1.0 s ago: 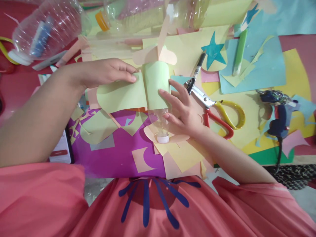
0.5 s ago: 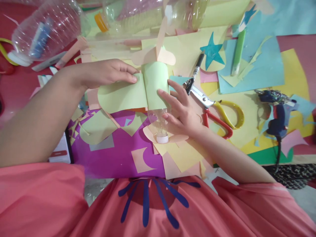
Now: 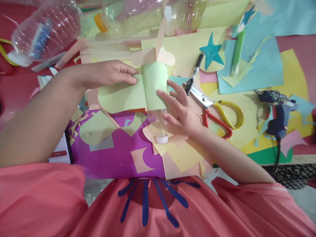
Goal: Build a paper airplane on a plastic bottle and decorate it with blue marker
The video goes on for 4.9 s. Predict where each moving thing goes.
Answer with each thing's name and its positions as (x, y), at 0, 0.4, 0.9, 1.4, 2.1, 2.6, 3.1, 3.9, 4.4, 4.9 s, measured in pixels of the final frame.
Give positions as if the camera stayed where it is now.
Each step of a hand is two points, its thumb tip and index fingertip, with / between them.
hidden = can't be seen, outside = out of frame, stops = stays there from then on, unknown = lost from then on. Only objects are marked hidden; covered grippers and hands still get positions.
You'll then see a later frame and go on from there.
plastic bottle airplane with green paper body and wing: (156, 92) (156, 91) (156, 91) (155, 91) (156, 91) (153, 94) (153, 94) (155, 85) (155, 85) (151, 91)
right hand: (164, 117)/(154, 92) (164, 118)/(154, 92) (163, 117)/(155, 92) (163, 118)/(155, 92) (164, 118)/(156, 91) (160, 122)/(154, 94) (157, 127)/(157, 93) (158, 122)/(161, 84) (160, 122)/(163, 84) (157, 124)/(156, 89)

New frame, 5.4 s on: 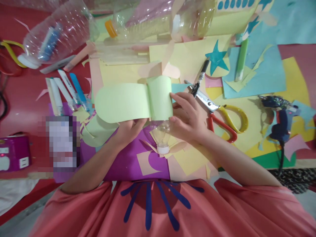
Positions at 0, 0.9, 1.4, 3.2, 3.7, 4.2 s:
left hand: (148, 114)/(147, 121) (145, 114)/(148, 121) (146, 114)/(147, 123) (139, 112)/(146, 111) (139, 105)/(143, 101) (130, 108)/(138, 106)
right hand: (170, 120)/(170, 94) (170, 123)/(169, 93) (169, 123)/(169, 93) (165, 136)/(160, 120) (166, 132)/(162, 111) (165, 129)/(163, 101)

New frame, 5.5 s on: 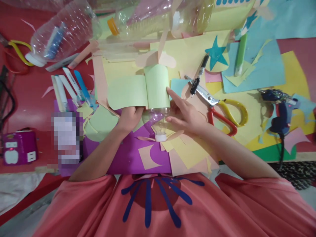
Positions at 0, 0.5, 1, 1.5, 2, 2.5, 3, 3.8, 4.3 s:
plastic bottle airplane with green paper body and wing: (157, 92) (156, 84) (157, 85) (157, 84) (157, 84) (153, 76) (148, 59) stops
light green paper wing with folded tab: (101, 124) (101, 124) (101, 124) (101, 124) (106, 130) (106, 122) (139, 114) (170, 130) (168, 137)
black marker: (199, 75) (199, 75) (199, 75) (199, 75) (199, 75) (199, 75) (199, 75) (199, 75) (202, 69)
left hand: (143, 104)/(144, 110) (142, 102)/(142, 107) (140, 102)/(136, 109) (125, 116)/(125, 116) (113, 119)/(117, 117) (93, 114)/(93, 106) (145, 128)/(154, 126) (162, 128)/(155, 133) (164, 135)/(159, 140)
right hand: (165, 121)/(163, 89) (166, 120)/(161, 90) (166, 118)/(161, 91) (165, 117)/(160, 91) (170, 113)/(164, 92) (157, 129)/(151, 114) (161, 143)/(153, 126) (190, 113)/(174, 115) (182, 101)/(183, 95)

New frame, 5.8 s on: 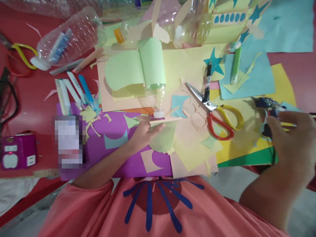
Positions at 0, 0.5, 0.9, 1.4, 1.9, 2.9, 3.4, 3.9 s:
light green paper wing with folded tab: (163, 134) (163, 135) (165, 136) (164, 140) (163, 143) (163, 142) (163, 140) (163, 138)
dark blue hot glue gun: (271, 116) (282, 111) (269, 112) (213, 116) (207, 119) (207, 119) (212, 119) (216, 118)
left hand: (165, 125)/(165, 129) (165, 125)/(161, 133) (169, 128)/(158, 136) (166, 129)/(157, 136) (167, 129)/(159, 137) (168, 128)/(156, 136) (166, 124)/(148, 133) (165, 122)/(154, 133)
right hand: (259, 119)/(270, 119) (267, 125)/(271, 126) (249, 124)/(262, 126) (197, 125)/(201, 125) (192, 129)/(199, 132) (194, 128)/(201, 131) (195, 128)/(203, 132) (199, 129)/(208, 133)

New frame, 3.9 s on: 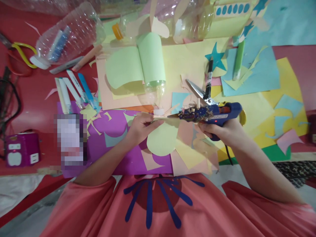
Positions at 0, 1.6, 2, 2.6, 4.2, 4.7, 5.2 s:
light green paper wing with folded tab: (163, 136) (163, 132) (162, 131) (162, 131) (162, 131) (162, 128) (160, 121)
dark blue hot glue gun: (217, 115) (235, 115) (236, 117) (220, 123) (241, 116) (293, 114) (290, 115)
left hand: (165, 120)/(154, 131) (161, 118)/(146, 129) (161, 118)/(159, 126) (161, 120)/(164, 118) (159, 120)/(164, 119) (157, 118)/(143, 131) (150, 113)/(134, 129)
right hand: (200, 126)/(209, 130) (214, 124)/(226, 130) (210, 124)/(217, 130) (200, 131)/(209, 134) (224, 121)/(229, 119) (294, 107)/(295, 121) (191, 125)/(186, 125)

